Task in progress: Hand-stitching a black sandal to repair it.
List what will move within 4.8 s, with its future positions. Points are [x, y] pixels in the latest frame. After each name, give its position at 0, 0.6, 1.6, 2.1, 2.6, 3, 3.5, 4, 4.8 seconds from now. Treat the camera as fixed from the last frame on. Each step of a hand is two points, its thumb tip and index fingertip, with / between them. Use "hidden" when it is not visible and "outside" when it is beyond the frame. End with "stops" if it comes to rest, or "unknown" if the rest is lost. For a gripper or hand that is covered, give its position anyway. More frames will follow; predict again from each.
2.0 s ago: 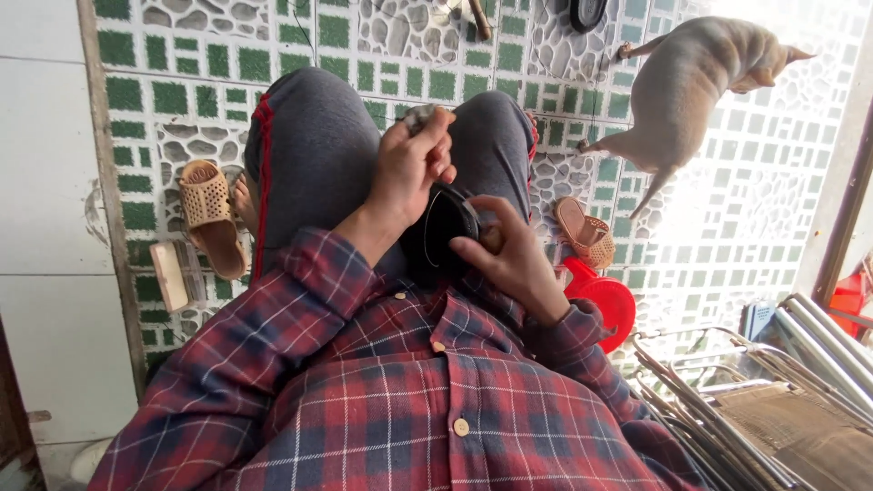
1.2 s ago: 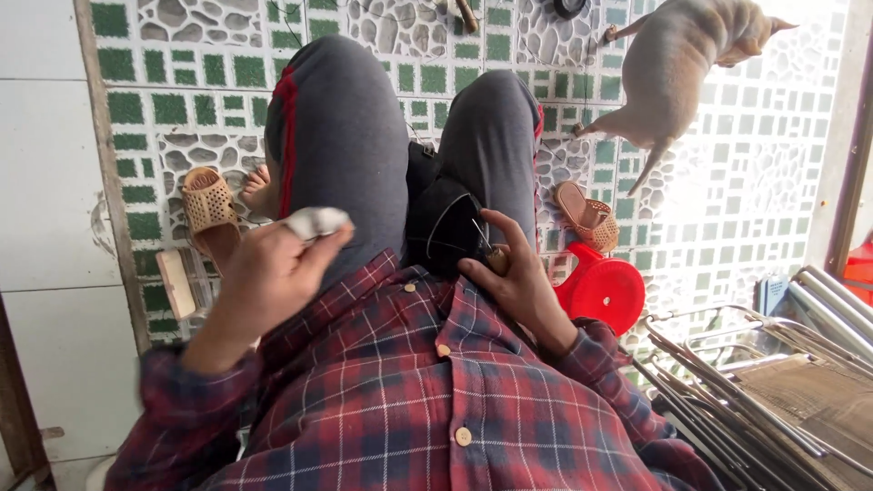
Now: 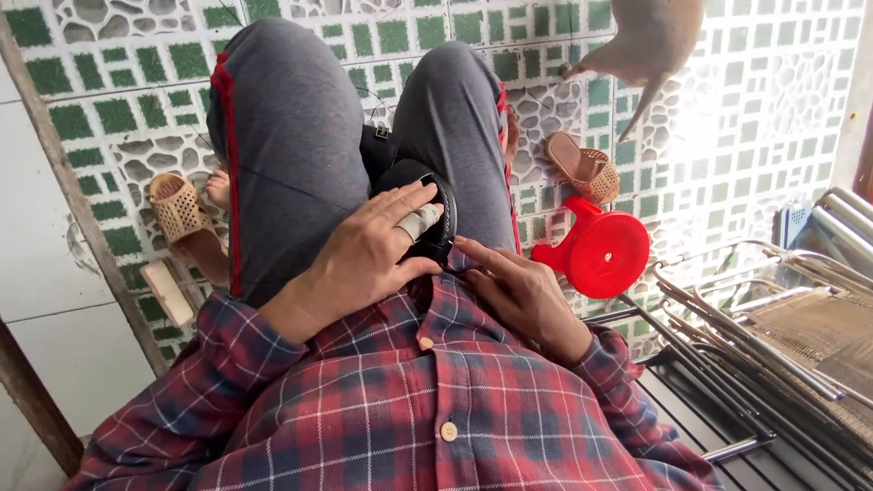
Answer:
black sandal: [409, 184] [405, 187] [399, 186] [396, 199] [403, 196] [399, 184] [406, 189] [406, 189] [411, 196]
wooden-handled stitching awl: [467, 259] [459, 257] [450, 259] [448, 257] [449, 259] [514, 277] [495, 281] [453, 273] [480, 235]
black thread: [293, 184] [293, 184] [293, 184] [360, 216] [422, 245] [468, 266] [448, 274] [424, 259] [355, 208]
left hand: [445, 265]/[439, 218] [440, 269]/[443, 219] [426, 270]/[423, 238] [410, 304]/[411, 301] [423, 268]/[421, 242] [428, 240]/[421, 228] [438, 266]/[426, 265] [419, 240]/[412, 256] [416, 252]/[422, 250]
right hand: [468, 272]/[456, 235] [476, 276]/[455, 243] [464, 273]/[444, 251] [465, 269]/[444, 249] [471, 276]/[445, 249] [521, 299]/[501, 271] [453, 289]/[460, 277] [459, 285]/[454, 267] [471, 261]/[481, 223]

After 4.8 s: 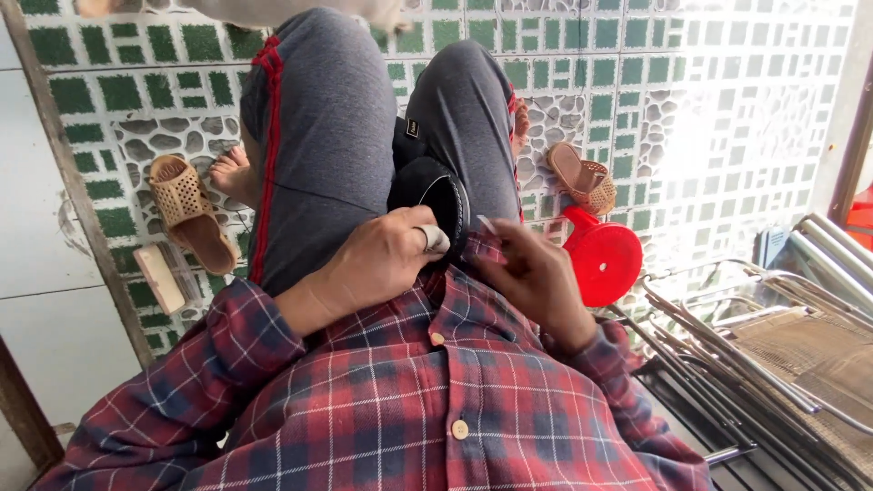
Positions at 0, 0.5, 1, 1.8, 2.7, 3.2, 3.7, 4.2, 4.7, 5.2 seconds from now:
black sandal: [428, 191] [423, 209] [423, 209] [423, 209] [410, 169] [418, 184] [418, 179] [402, 170] [434, 178] [426, 177]
wooden-handled stitching awl: [491, 235] [498, 251] [503, 259] [471, 252] [473, 248] [462, 251] [457, 247] [519, 265] [525, 267] [504, 261]
black thread: [372, 202] [328, 166] [442, 215] [373, 211] [310, 152] [314, 164] [306, 205] [327, 175] [344, 159] [344, 152]
left hand: [428, 248]/[434, 247] [496, 110]/[489, 128] [466, 117]/[469, 131] [321, 175]/[315, 150] [456, 271]/[463, 210] [423, 251]/[422, 246] [434, 243]/[430, 241] [438, 249]/[439, 215] [430, 260]/[421, 244] [311, 204]/[313, 202]
right hand: [481, 260]/[493, 223] [469, 265]/[462, 265] [472, 270]/[469, 269] [483, 279]/[468, 242] [493, 266]/[466, 242] [474, 266]/[457, 245] [475, 263]/[455, 243] [533, 280]/[507, 258] [493, 272]/[498, 256] [474, 275]/[474, 265]

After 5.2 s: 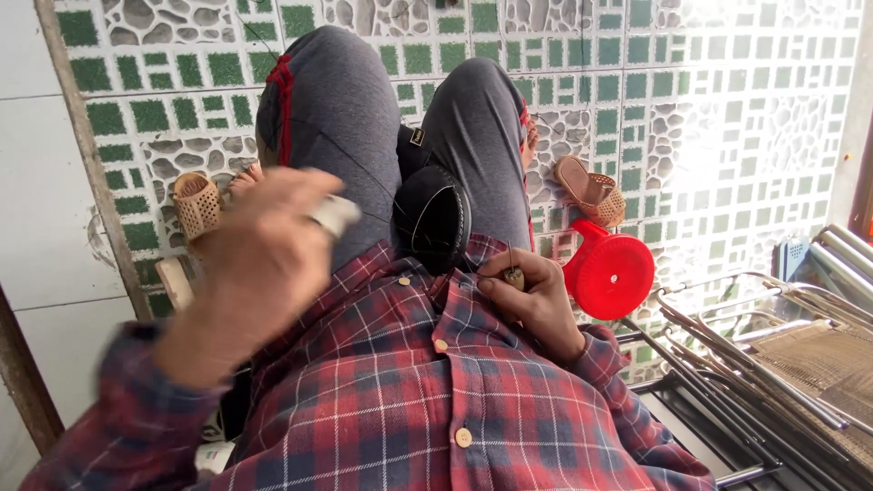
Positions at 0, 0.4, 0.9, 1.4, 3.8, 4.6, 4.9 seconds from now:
black sandal: [430, 202] [430, 202] [430, 202] [433, 194] [469, 176] [430, 172] [426, 170]
wooden-handled stitching awl: [513, 276] [504, 286] [477, 279] [801, 246] [577, 212] [478, 249] [474, 247]
black thread: [357, 170] [366, 160] [359, 164] [352, 166] hidden [320, 182] [320, 182]
left hand: [326, 220]/[327, 219] [435, 269]/[433, 267] [437, 250]/[437, 258] [431, 252]/[438, 238] unknown
right hand: [483, 289]/[483, 280] [467, 296]/[469, 285] [480, 287]/[472, 268] [858, 212]/[857, 173] [528, 273]/[513, 237] [484, 273]/[463, 239] [491, 273]/[464, 242]

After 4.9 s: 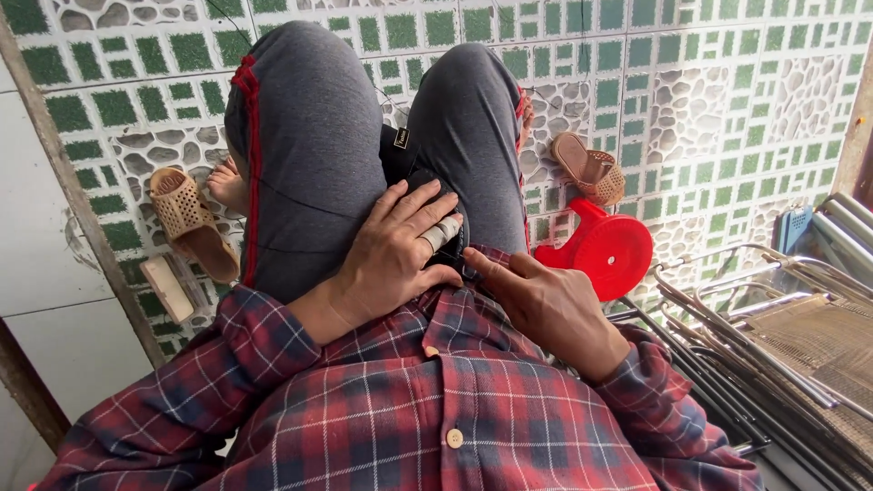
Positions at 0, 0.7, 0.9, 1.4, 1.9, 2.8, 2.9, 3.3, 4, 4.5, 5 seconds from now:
black sandal: [420, 183] [430, 191] [429, 199] [426, 193] [416, 195] [426, 197] [426, 197] [430, 196] [441, 236] stops
wooden-handled stitching awl: [472, 263] [472, 262] [468, 261] [468, 259] [526, 280] [481, 283] [482, 280] [728, 218] [509, 269] [504, 263] [554, 222]
black thread: [303, 205] [303, 205] [300, 203] [304, 229] [484, 266] [310, 226] [310, 223] [312, 224] [455, 248] [456, 226] [404, 240]
left hand: [461, 291]/[460, 226] [436, 274]/[441, 239] [396, 262]/[395, 270] [442, 261]/[437, 254] [447, 253]/[447, 233] [449, 268]/[433, 278] [437, 255]/[430, 267] [437, 250]/[436, 244] [435, 186]/[441, 201] [468, 103]/[468, 124] [332, 182]/[335, 188]
right hand: [490, 289]/[462, 259] [484, 274]/[465, 253] [484, 271]/[466, 252] [489, 272]/[464, 252] [546, 298]/[520, 275] [477, 300]/[475, 275] [486, 292]/[478, 270] [742, 189]/[724, 179] [468, 280]/[469, 273] [467, 279]/[471, 275] [538, 241]/[528, 202]

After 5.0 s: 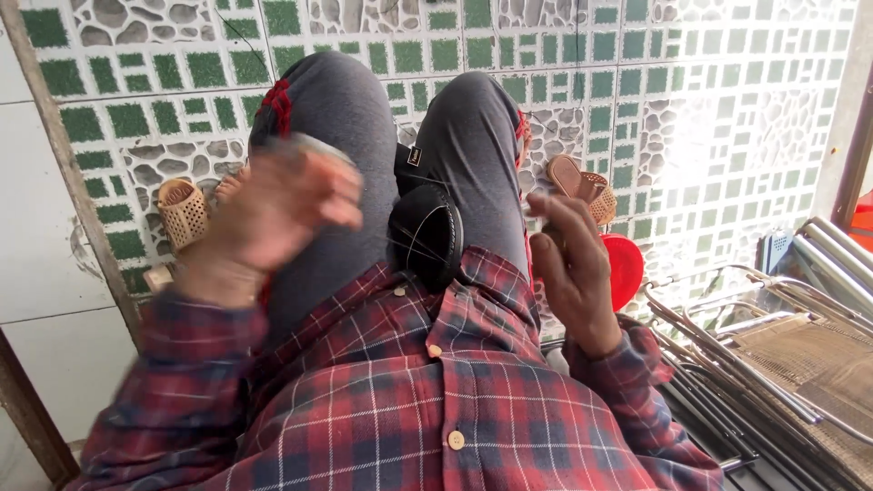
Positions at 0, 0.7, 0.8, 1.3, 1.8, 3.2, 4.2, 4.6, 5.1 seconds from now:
black sandal: [424, 218] [424, 203] [421, 202] [419, 201] [410, 182] [438, 173] [423, 173] [409, 165] [433, 174]
wooden-handled stitching awl: [548, 225] [472, 262] [472, 263] [471, 265] [456, 250] [467, 247] [456, 251] [518, 281] [516, 270]
black thread: [402, 239] [312, 204] [312, 204] [312, 204] hidden hidden [310, 213] [473, 263] [327, 190]
left hand: [335, 179]/[337, 185] [445, 286]/[447, 224] [442, 284]/[446, 225] [445, 287]/[451, 229] [437, 270]/[442, 210] [414, 268]/[390, 272] [433, 244]/[422, 236] [439, 240]/[440, 224] [425, 249]/[423, 239]
right hand: [532, 243]/[523, 205] [488, 281]/[463, 249] [487, 281]/[463, 249] [497, 280]/[462, 256] [466, 264]/[448, 245] [480, 265]/[453, 245] [470, 262]/[451, 242] [521, 295]/[500, 268] [482, 270]/[484, 256]

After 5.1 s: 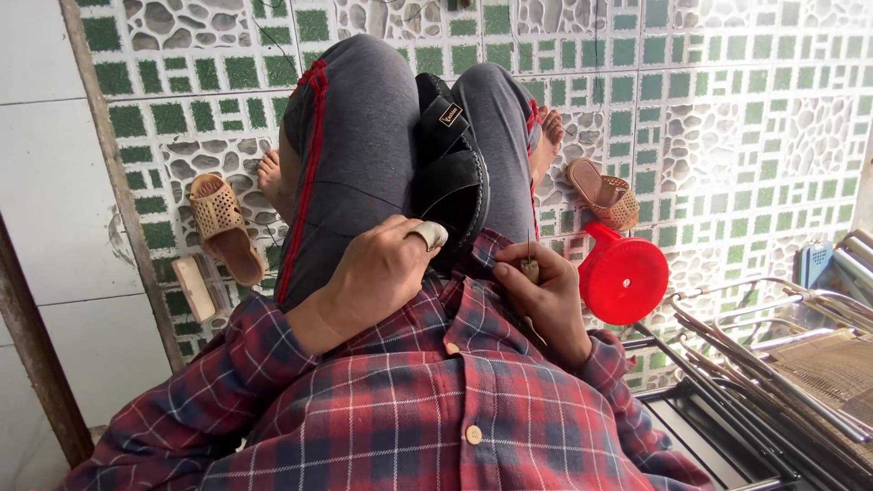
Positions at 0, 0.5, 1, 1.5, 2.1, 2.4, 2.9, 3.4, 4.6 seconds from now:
black sandal: [446, 175] [442, 171] [442, 171] [446, 173] [453, 199] [453, 199] [453, 199] [453, 199] [440, 155]
wooden-handled stitching awl: [528, 267] [494, 283] [469, 267] [636, 246] [514, 260] [516, 260] [556, 254] [489, 252] [479, 247]
black thread: [348, 191] [347, 194] [343, 196] [350, 207] [472, 235] [479, 224] [353, 197] [416, 218] [341, 190]
left hand: [439, 246]/[437, 237] [461, 261]/[450, 269] [438, 233]/[434, 250] [440, 243]/[442, 237] [501, 161]/[502, 168] [540, 137]/[523, 152] [474, 252]/[474, 251] [360, 173]/[353, 149] [467, 262]/[478, 209]
right hand: [495, 268]/[497, 255] [458, 287]/[469, 282] [479, 277]/[467, 258] [646, 229]/[658, 199] [476, 265]/[476, 262] [479, 263]/[481, 263] [520, 261]/[512, 254] [497, 278]/[484, 243] [492, 263]/[473, 239]

